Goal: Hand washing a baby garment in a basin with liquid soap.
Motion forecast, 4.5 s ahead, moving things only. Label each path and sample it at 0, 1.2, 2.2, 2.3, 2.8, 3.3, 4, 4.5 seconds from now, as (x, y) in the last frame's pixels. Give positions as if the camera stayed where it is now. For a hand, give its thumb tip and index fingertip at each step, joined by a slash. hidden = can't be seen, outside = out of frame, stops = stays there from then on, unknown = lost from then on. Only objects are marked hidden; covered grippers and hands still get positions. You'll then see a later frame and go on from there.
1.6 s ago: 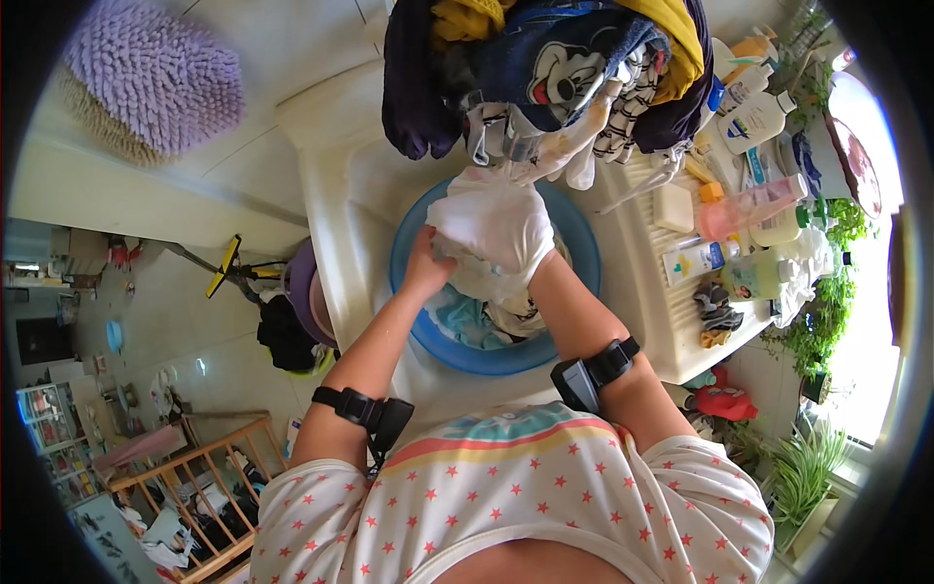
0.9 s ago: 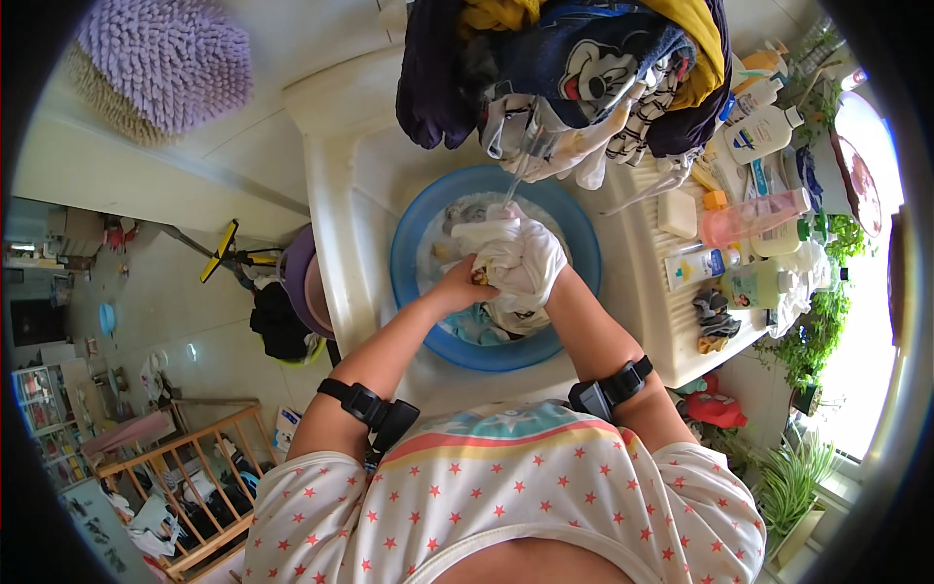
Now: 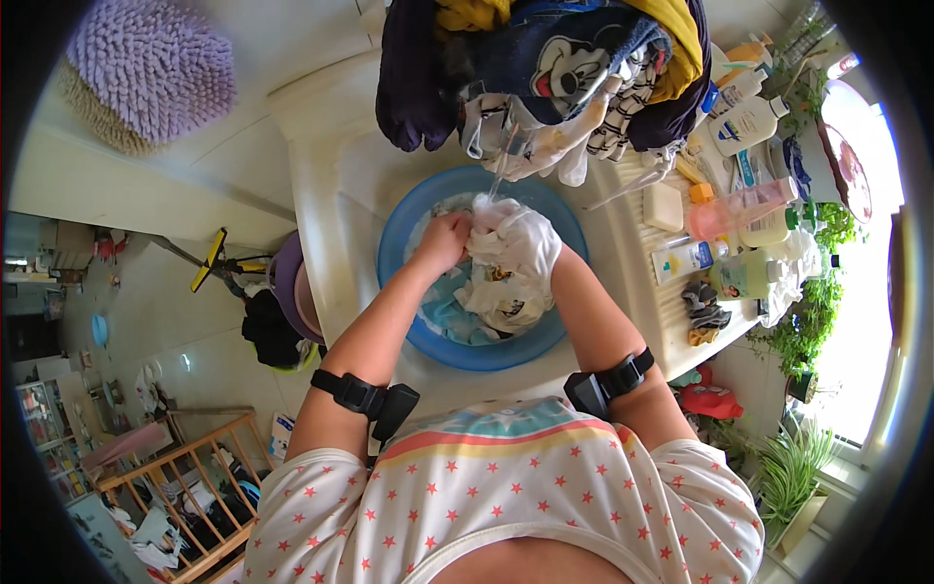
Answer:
white baby garment with cartoon print: (511, 260) (504, 239) (523, 226) (523, 224) (512, 220) (518, 233) (511, 233) (510, 236)
left hand: (469, 220)/(475, 234) (485, 195)/(473, 180) (507, 220)/(508, 188) (500, 221)/(499, 186) (485, 213)/(491, 197) (443, 253)/(460, 226) (480, 141)/(474, 121) (464, 132)/(467, 107)
right hand: (474, 238)/(482, 234) (484, 180)/(484, 168) (513, 186)/(496, 181) (525, 178)/(510, 173) (503, 187)/(485, 191) (545, 185)/(522, 187) (524, 178)/(505, 165) (528, 183)/(489, 179)

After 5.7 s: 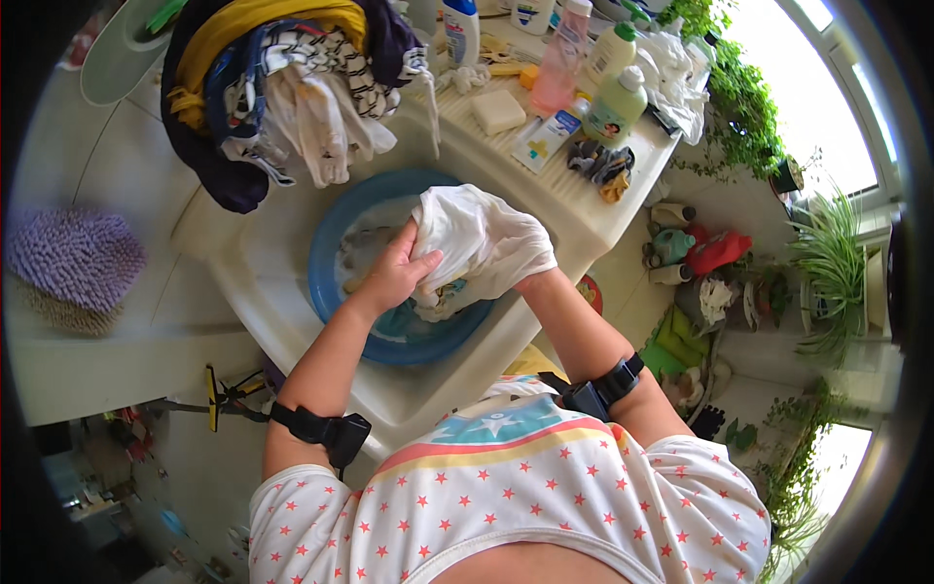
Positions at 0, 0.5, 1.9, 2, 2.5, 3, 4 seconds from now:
white baby garment with cartoon print: (474, 248) (495, 228) (567, 160) (579, 163) (610, 145) (612, 135) (616, 135)
left hand: (442, 252)/(436, 208) (450, 245)/(438, 204) (559, 71)/(570, 58) (609, 61)/(620, 52) (638, 66)/(630, 65) stops
right hand: (501, 203)/(473, 193) (551, 164)/(489, 168) (604, 102)/(562, 91) (618, 103)/(579, 88) (641, 91)/(604, 65) (652, 88)/(606, 65) (656, 89)/(614, 65)

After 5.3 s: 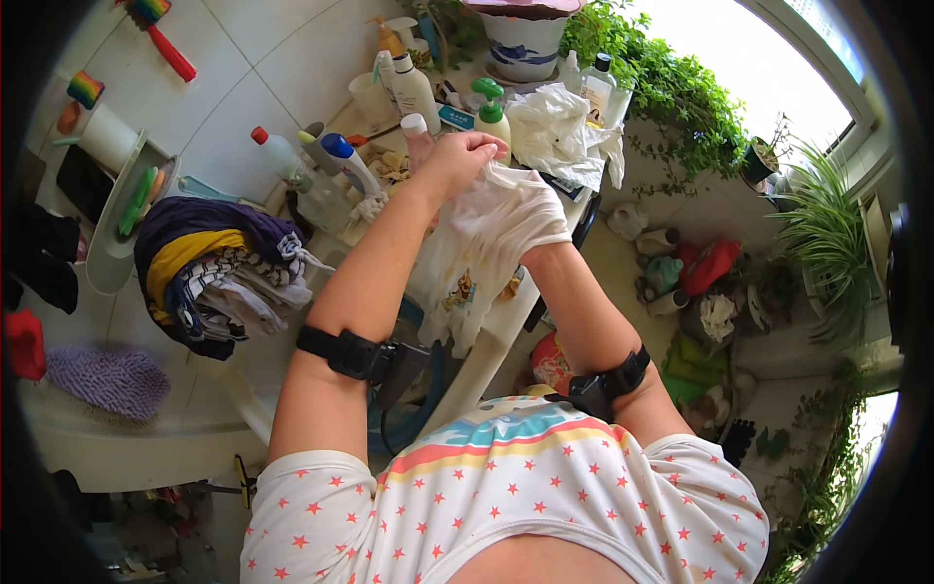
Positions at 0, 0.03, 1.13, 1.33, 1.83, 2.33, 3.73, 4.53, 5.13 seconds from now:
white baby garment with cartoon print: (489, 234) (488, 234) (409, 275) (339, 319) (335, 395) (362, 356) (352, 356) (333, 369) (331, 361)
left hand: (493, 148)/(502, 150) (494, 148)/(502, 151) (324, 228)/(361, 223) (338, 339)/(326, 305) (294, 405)/(308, 383) (362, 363)/(356, 342) (360, 360)/(342, 336) (282, 372)/(304, 348) (349, 368)/(333, 343)
right hand: (514, 169)/(476, 156) (515, 168)/(476, 156) (410, 201)/(350, 237) (320, 248)/(274, 297) (319, 362)/(302, 369) (344, 325)/(331, 345) (333, 336)/(322, 347) (325, 358)/(312, 351) (308, 341)/(303, 349)

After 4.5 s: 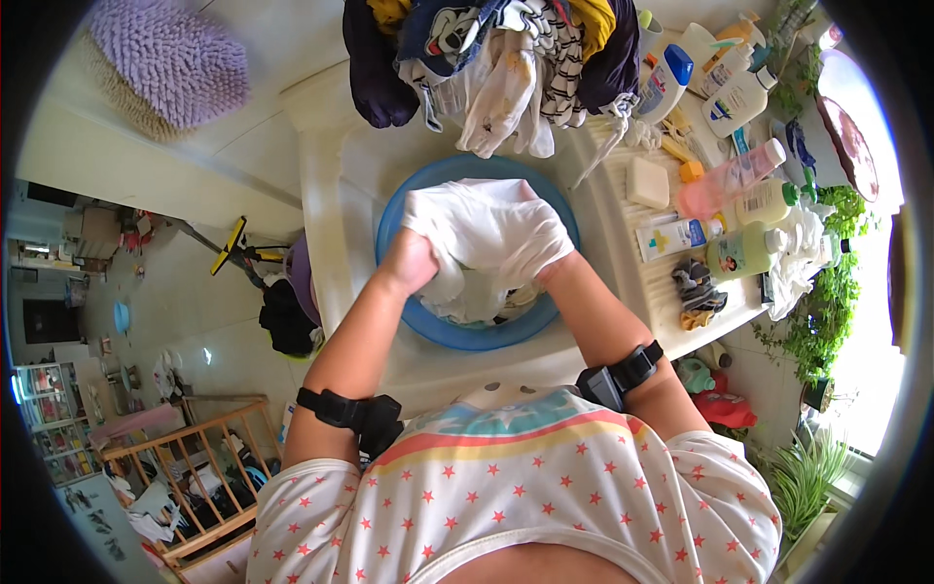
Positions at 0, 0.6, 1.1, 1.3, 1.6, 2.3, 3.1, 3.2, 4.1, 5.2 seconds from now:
left hand: (422, 193)/(467, 187) (504, 252)/(508, 213) (503, 250)/(511, 230) (486, 231)/(493, 210) (435, 224)/(446, 189) (433, 239)/(445, 205) (445, 259)/(441, 205) (458, 256)/(442, 194) (482, 240)/(447, 183) (401, 221)/(403, 211)
right hand: (485, 218)/(466, 196) (490, 190)/(472, 190) (503, 179)/(463, 187) (499, 180)/(457, 191) (508, 201)/(474, 193) (527, 220)/(508, 200) (483, 218)/(487, 174) (474, 217)/(481, 173) (512, 216)/(494, 207) (531, 207)/(536, 202)

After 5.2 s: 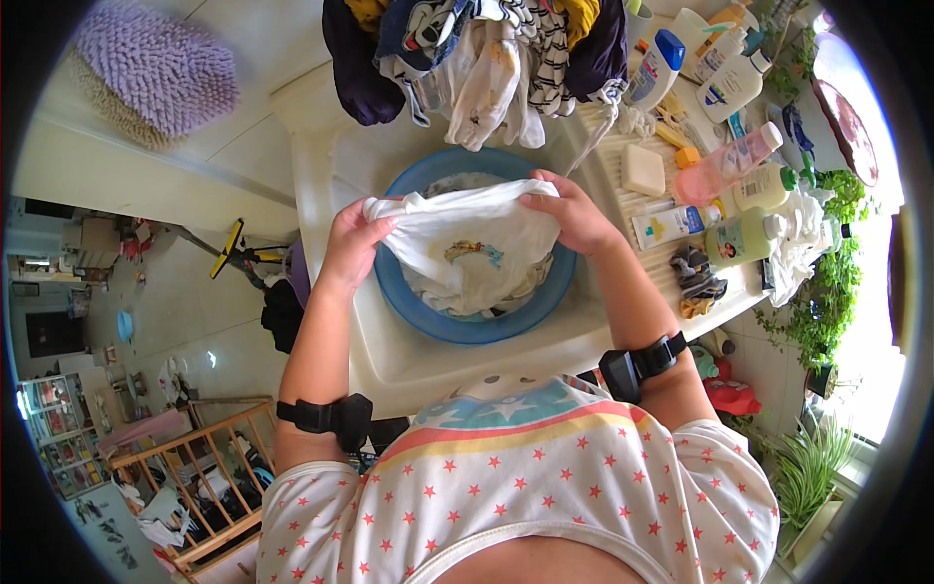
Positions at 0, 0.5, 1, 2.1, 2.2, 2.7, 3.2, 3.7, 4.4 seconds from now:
white baby garment with cartoon print: (464, 241) (466, 236) (476, 242) (465, 263) (488, 200) (468, 261) (499, 235) (467, 242) (484, 197)
left hand: (395, 217)/(397, 206) (402, 200)/(404, 199) (407, 238)/(422, 240) (479, 177)/(473, 199) (484, 172)/(478, 192) (469, 171)/(465, 188) (532, 211)/(508, 219) (425, 168)/(425, 191) (488, 175)/(476, 196)
right hand: (525, 198)/(530, 193) (521, 186)/(496, 189) (522, 181)/(494, 175) (478, 181)/(450, 193) (515, 188)/(482, 177) (472, 193)/(449, 203) (503, 201)/(477, 209) (508, 190)/(491, 207) (486, 175)/(463, 188)

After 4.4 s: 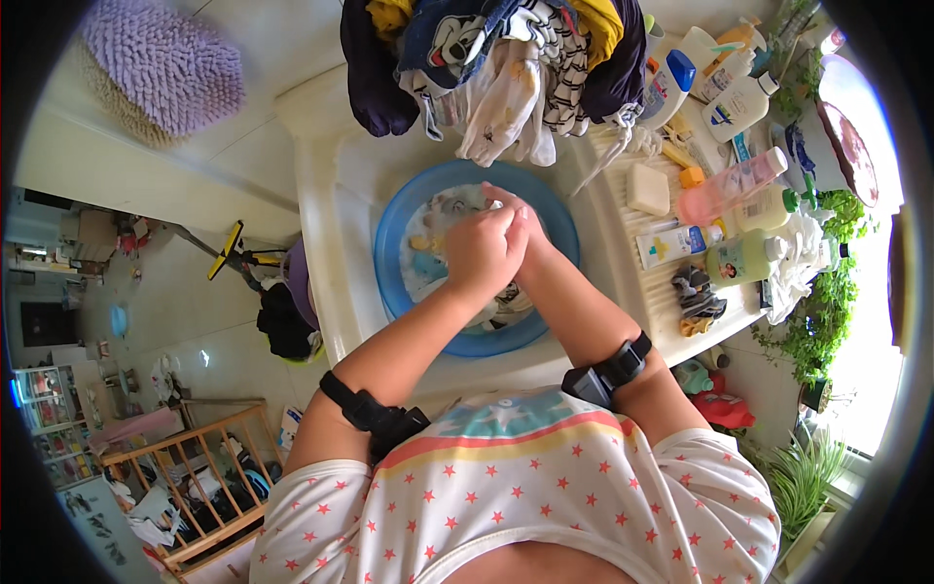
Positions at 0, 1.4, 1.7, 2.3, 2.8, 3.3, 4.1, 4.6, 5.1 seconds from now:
white baby garment with cartoon print: (493, 212) (469, 251) (471, 252) (478, 252) (522, 245) (473, 280) (490, 285) (485, 284) (463, 253)
left hand: (499, 190)/(486, 210) (411, 189)/(426, 205) (424, 205)/(432, 208) (433, 192)/(451, 195) (525, 212)/(504, 221) (500, 194)/(481, 211) (521, 208)/(501, 222) (499, 197)/(483, 211) (424, 175)/(427, 199)
right hand: (497, 189)/(473, 201) (519, 176)/(487, 203) (522, 176)/(489, 200) (510, 200)/(486, 216) (491, 193)/(482, 218) (476, 207)/(450, 220) (496, 195)/(466, 200) (477, 202)/(455, 213) (491, 202)/(462, 225)

